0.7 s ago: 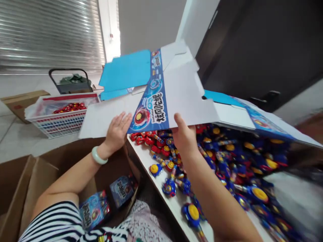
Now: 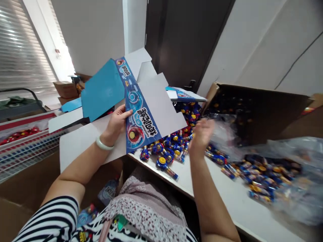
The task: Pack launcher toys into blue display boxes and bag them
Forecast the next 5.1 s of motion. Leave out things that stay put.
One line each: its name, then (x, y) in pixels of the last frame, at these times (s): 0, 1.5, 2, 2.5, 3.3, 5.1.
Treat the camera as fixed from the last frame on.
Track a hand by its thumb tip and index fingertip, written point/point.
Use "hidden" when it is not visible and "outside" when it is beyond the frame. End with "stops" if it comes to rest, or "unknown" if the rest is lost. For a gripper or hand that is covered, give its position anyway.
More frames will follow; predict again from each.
blue and white cardboard display box: (129, 104) hidden outside (285, 214) (262, 203) (213, 166)

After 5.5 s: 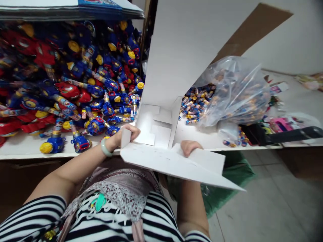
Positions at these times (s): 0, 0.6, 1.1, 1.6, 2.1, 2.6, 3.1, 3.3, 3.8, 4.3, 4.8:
blue and white cardboard display box: (159, 124) (163, 110) (160, 113) (157, 114) (152, 115) stops
red launcher toy: (68, 89) (68, 89) (68, 89) (68, 89) (66, 86) (74, 76) (137, 66) (168, 95) (156, 99) (155, 96) (153, 97)
red launcher toy: hidden hidden hidden hidden (28, 45) (28, 45) (39, 54) (43, 50) (123, 102) (136, 117) (135, 117)
left hand: (136, 126)/(133, 138) (144, 110)/(143, 114) (151, 122)/(148, 112) (147, 124)/(149, 120) (41, 100)/(41, 98) (75, 87)/(67, 73) (55, 60)/(47, 63) (55, 61)/(46, 60) (128, 115)/(124, 111) (138, 128)/(137, 121) (138, 127)/(137, 120)
right hand: (195, 147)/(179, 144) (180, 109)/(184, 101) (169, 106)/(170, 105) (152, 114)/(151, 109) (74, 88)/(67, 83) (78, 84)/(78, 74) (131, 73)/(145, 54) (169, 91)/(171, 87) (152, 101)/(150, 93) (152, 99)/(148, 92) (151, 99)/(147, 92)

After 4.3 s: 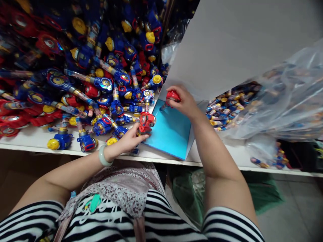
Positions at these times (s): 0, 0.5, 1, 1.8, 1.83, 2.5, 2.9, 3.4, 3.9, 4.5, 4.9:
red launcher toy: (173, 97) (171, 97) (164, 100) stops
red launcher toy: (146, 122) (145, 122) (145, 122) (166, 107) (166, 107) (162, 112) stops
red launcher toy: (91, 89) (91, 89) (91, 89) (90, 88) (91, 87) (77, 79) (84, 83) (182, 108) (158, 123) stops
red launcher toy: hidden hidden hidden hidden hidden hidden hidden outside (47, 46) (171, 139) (157, 139)
left hand: (148, 135)/(147, 125) (148, 135)/(147, 124) (148, 135)/(147, 124) (100, 92)/(90, 82) (102, 93)/(91, 82) (87, 83)/(82, 75) (83, 70)/(83, 74) (56, 51)/(43, 41) (68, 91)/(65, 75) (109, 127)/(104, 109) (105, 129)/(102, 113)
right hand: (168, 100)/(165, 90) (167, 100)/(164, 91) (161, 103)/(157, 95) (163, 112)/(169, 99) (162, 113)/(167, 100) (160, 117)/(160, 104) (110, 110)/(108, 80) (168, 118)/(193, 98) (158, 129)/(164, 116) (158, 145)/(177, 132) (153, 148)/(159, 132)

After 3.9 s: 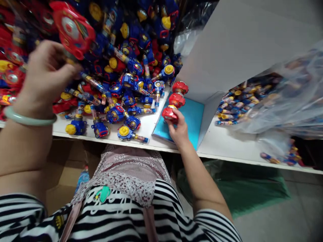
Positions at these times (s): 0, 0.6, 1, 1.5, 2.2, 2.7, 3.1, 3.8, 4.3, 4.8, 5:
red launcher toy: (73, 30) (185, 129) (168, 130) (167, 132) stops
blue launcher toy: (115, 113) (115, 113) (116, 111) (172, 117) (211, 101) (223, 93) (203, 95) (195, 95) stops
blue launcher toy: (125, 132) (125, 132) (125, 132) (125, 132) (125, 132) (125, 132) (126, 133) (155, 96) (209, 104) (203, 109) (188, 109)
blue launcher toy: hidden hidden hidden hidden hidden hidden hidden hidden (136, 86) (131, 71) (137, 68)
left hand: (90, 77)/(86, 62) (125, 114)/(120, 97) (118, 118)/(116, 102) (141, 121)/(150, 100) (167, 114)/(170, 107) (211, 112)/(205, 109) (133, 130)/(131, 125) (163, 111)/(162, 85) (141, 91)/(135, 77) (140, 81)/(123, 58) (147, 85)/(132, 55)
right hand: (170, 120)/(177, 107) (171, 134)/(192, 121) (164, 138)/(171, 122) (177, 128)/(193, 95) (202, 102)/(217, 89) (209, 99)/(245, 72) (194, 99)/(206, 87) (155, 118)/(149, 88) (198, 108)/(215, 95) (191, 112)/(204, 98) (184, 114)/(190, 100)

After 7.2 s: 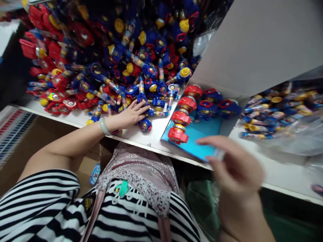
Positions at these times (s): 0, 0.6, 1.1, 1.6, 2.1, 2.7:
blue launcher toy: (145, 124) (215, 143) (239, 127) (233, 127) (232, 125) (230, 122)
blue launcher toy: hidden hidden (149, 116) (147, 117) (146, 103) (226, 136)
left hand: (137, 120)/(144, 119) (152, 127)/(155, 112) (145, 121)/(156, 108) (145, 119)/(149, 112) (145, 109)/(150, 95) (140, 102)/(146, 99)

